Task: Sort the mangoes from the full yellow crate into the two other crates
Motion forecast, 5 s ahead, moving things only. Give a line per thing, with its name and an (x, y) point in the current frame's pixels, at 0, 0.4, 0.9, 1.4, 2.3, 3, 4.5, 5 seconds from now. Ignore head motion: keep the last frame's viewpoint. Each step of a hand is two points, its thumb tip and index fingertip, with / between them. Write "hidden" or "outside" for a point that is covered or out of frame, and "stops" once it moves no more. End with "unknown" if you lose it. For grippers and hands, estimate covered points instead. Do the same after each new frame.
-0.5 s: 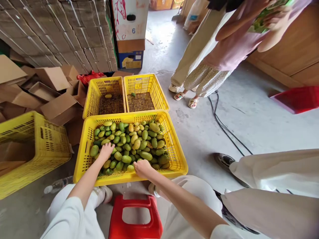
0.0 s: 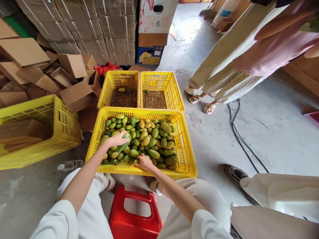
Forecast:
large green mango: (123, 144) (126, 130) (116, 127) (120, 134) (115, 134) (119, 132) (111, 127) (111, 126)
small yellow mango: (137, 161) (139, 159) (147, 140) (156, 137) (156, 134) (150, 131) (161, 137) (156, 136)
left hand: (129, 142)/(128, 137) (129, 119)/(130, 121) (115, 115)/(123, 115) (115, 120)/(126, 121) (115, 120)/(123, 117) (120, 122)/(123, 122) (107, 118)/(115, 111) (105, 114)/(111, 111)
right hand: (136, 165)/(137, 160) (137, 165)/(137, 159) (144, 130)/(146, 135) (155, 129)/(155, 131) (161, 130)/(156, 122) (155, 129)/(152, 120) (161, 132)/(156, 120) (162, 131)/(158, 122)

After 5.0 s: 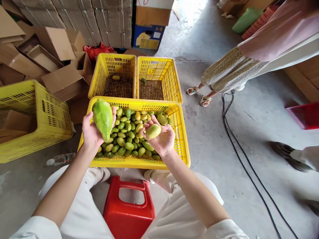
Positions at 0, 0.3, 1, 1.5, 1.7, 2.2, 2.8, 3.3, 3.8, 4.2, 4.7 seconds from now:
large green mango: (103, 119) (111, 124) (115, 127) (114, 126) (113, 127) (121, 126) (133, 136) (125, 129) (121, 127) (118, 124) (121, 124)
small yellow mango: (153, 131) (151, 129) (145, 126) (148, 125) (150, 124) (147, 127) (147, 128) (147, 127) (147, 129) (143, 128) (143, 126)
left hand: (94, 106)/(102, 102) (107, 110)/(112, 110) (111, 117)/(120, 113) (117, 118)/(114, 118) (117, 117)/(118, 116) (120, 123)/(124, 112) (127, 137)/(133, 126) (122, 136)/(124, 121) (124, 133)/(117, 122) (124, 130)/(115, 119) (124, 130)/(120, 116)
right hand: (160, 126)/(155, 116) (157, 126)/(151, 114) (147, 127)/(145, 114) (148, 119)/(147, 121) (152, 117)/(146, 119) (150, 121)/(145, 118) (149, 122)/(145, 117) (150, 123)/(144, 117) (150, 128)/(149, 120) (140, 136)/(147, 124) (138, 132)/(143, 122)

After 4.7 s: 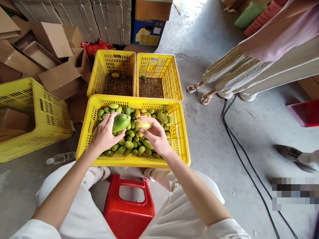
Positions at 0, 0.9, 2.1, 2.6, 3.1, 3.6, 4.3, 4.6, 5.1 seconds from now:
large green mango: (121, 123) (118, 128) (115, 125) (114, 127) (112, 127) (115, 125) (128, 128) (124, 121) (98, 117)
small yellow mango: (143, 125) (143, 129) (145, 128) (145, 125) (147, 124) (161, 134) (146, 132) (147, 127) (147, 124)
left hand: (124, 129)/(120, 114) (113, 115)/(125, 114) (109, 116)/(120, 110) (113, 116)/(116, 116) (116, 120)/(120, 114) (111, 118)/(120, 110) (131, 132)/(125, 121) (122, 124)/(113, 117) (82, 104)/(96, 105)
right hand: (138, 130)/(143, 121) (149, 121)/(143, 115) (149, 134)/(144, 117) (143, 135)/(144, 112) (144, 133)/(146, 112) (157, 123)/(153, 108) (143, 124)/(145, 125) (146, 120)/(145, 121) (147, 119)/(145, 119)

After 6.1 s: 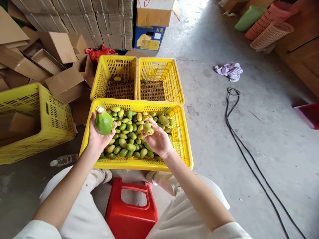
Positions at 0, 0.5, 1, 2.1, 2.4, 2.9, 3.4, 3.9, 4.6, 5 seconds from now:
large green mango: (104, 122) (108, 129) (110, 133) (110, 130) (111, 131) (111, 129) (111, 123) (112, 120) (110, 124) (112, 128)
small yellow mango: (148, 129) (147, 128) (149, 128) (151, 128) (152, 127) (157, 127) (158, 132) (153, 130) stops
left hand: (92, 110)/(105, 115) (101, 110)/(109, 112) (99, 114)/(115, 111) (105, 121)/(113, 111) (108, 124)/(115, 112) (103, 118)/(111, 110) (101, 116)/(106, 108) (102, 116)/(108, 111) (94, 112)/(106, 108) (106, 119)/(116, 112)
right hand: (150, 125)/(149, 120) (151, 125)/(148, 117) (152, 125)/(147, 116) (155, 124)/(151, 119) (156, 124)/(152, 119) (158, 120)/(154, 124) (161, 127)/(155, 127) (158, 125)/(152, 120) (155, 123)/(150, 120) (154, 124)/(150, 121)

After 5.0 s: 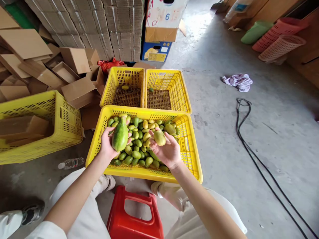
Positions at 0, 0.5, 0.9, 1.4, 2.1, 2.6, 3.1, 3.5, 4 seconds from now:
large green mango: (120, 135) (121, 129) (120, 130) (117, 131) (115, 131) (118, 133) (127, 126) (125, 127) (120, 133)
left hand: (116, 125)/(124, 120) (115, 122)/(118, 122) (109, 118)/(116, 118) (107, 121)/(115, 116) (108, 122)/(117, 115) (112, 121)/(122, 119) (122, 130)/(119, 118) (117, 124)/(113, 113) (112, 120)/(122, 120)
right hand: (162, 133)/(157, 130) (163, 132)/(160, 132) (163, 132)/(161, 129) (162, 133)/(159, 125) (164, 135)/(161, 125) (164, 131)/(160, 126) (165, 130)/(162, 130) (163, 129)/(161, 124) (163, 129)/(160, 123)

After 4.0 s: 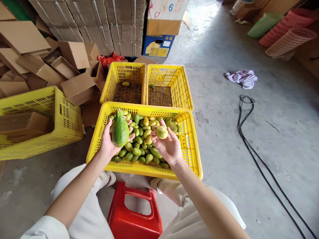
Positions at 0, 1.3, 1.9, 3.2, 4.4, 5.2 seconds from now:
large green mango: (120, 129) (123, 135) (128, 135) (133, 135) hidden hidden
small yellow mango: (162, 132) (163, 139) (160, 136) (160, 114) (176, 101) (176, 101)
left hand: (112, 117)/(122, 116) (123, 128)/(128, 127) (130, 129)/(129, 130) (132, 130)/(131, 133) (127, 96)/(129, 100) (138, 153)/(141, 150)
right hand: (164, 126)/(161, 120) (163, 132)/(161, 131) (160, 134)/(161, 131) (160, 107)/(160, 108) (176, 134)/(176, 132) (160, 148)/(159, 145)

